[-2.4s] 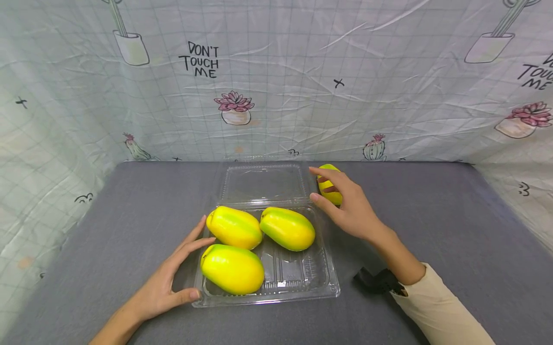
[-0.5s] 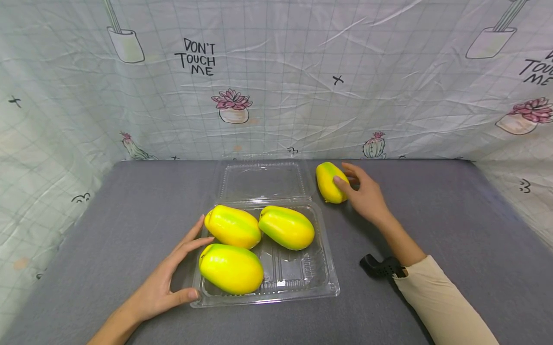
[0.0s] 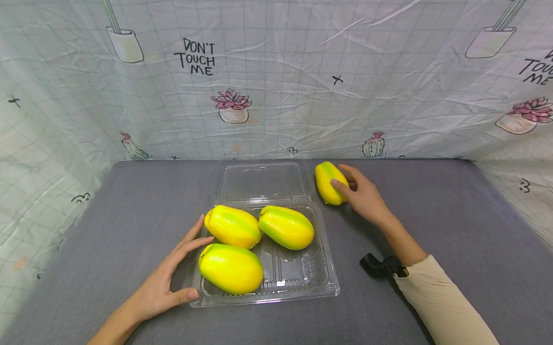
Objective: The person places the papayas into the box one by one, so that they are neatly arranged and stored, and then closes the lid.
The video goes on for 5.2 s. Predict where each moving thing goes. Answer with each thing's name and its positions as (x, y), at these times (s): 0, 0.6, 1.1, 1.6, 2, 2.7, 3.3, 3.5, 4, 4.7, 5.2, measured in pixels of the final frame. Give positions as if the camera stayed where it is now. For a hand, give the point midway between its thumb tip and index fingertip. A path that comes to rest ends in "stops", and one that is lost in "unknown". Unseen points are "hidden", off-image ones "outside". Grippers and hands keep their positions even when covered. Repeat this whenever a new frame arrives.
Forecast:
yellow-green papaya: (332, 183) (333, 184) (335, 182) (338, 179) (340, 176) (334, 174) (323, 180) (318, 188) (306, 201) (297, 231) (292, 252)
right hand: (335, 173) (335, 175) (337, 173) (340, 170) (342, 165) (337, 165) (327, 175) (321, 184) (311, 202) (300, 234) (296, 255)

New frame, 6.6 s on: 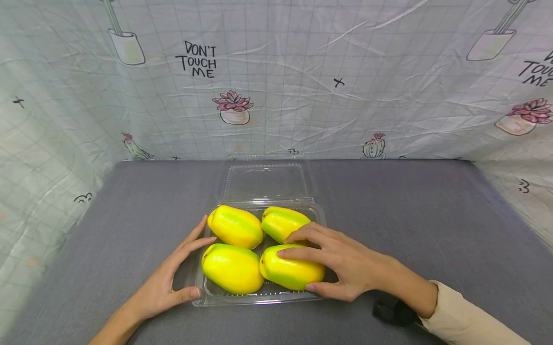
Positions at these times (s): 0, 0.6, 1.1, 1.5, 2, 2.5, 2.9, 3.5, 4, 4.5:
left hand: (206, 264) (206, 265) (207, 265) (207, 264) (207, 264) (202, 262) (190, 225) (195, 177) (204, 171) (206, 169)
right hand: (292, 271) (293, 270) (294, 272) (293, 270) (293, 270) (300, 245) (307, 217) (309, 182) (310, 175) (311, 173)

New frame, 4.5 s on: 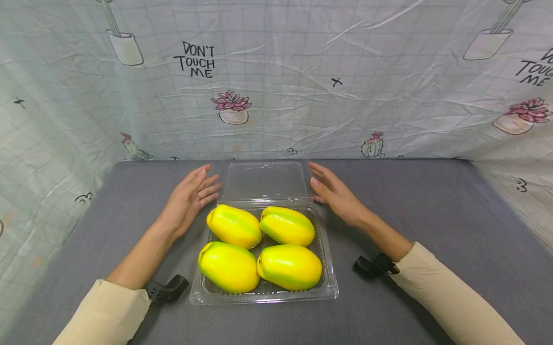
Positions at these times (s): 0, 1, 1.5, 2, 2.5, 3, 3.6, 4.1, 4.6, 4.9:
clear plastic box with hinged lid: (264, 239) (264, 233) (262, 223) (263, 222) (263, 222) (265, 226) (264, 230) (263, 234) stops
left hand: (205, 169) (208, 161) (202, 155) (196, 155) (195, 158) (189, 168) (185, 181) (179, 192) (175, 198) (171, 203)
right hand: (309, 172) (319, 163) (327, 156) (331, 154) (334, 158) (337, 168) (339, 181) (340, 195) (337, 204) (338, 211)

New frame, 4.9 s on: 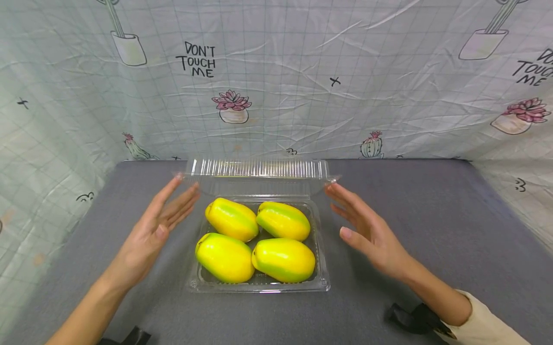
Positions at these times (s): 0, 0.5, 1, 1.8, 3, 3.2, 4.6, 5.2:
left hand: (171, 198) (167, 205) (164, 208) (163, 211) (180, 232) (181, 235) (186, 254) (187, 255)
right hand: (335, 208) (336, 216) (335, 227) (332, 242) (333, 263) (334, 265) (325, 260) (323, 258)

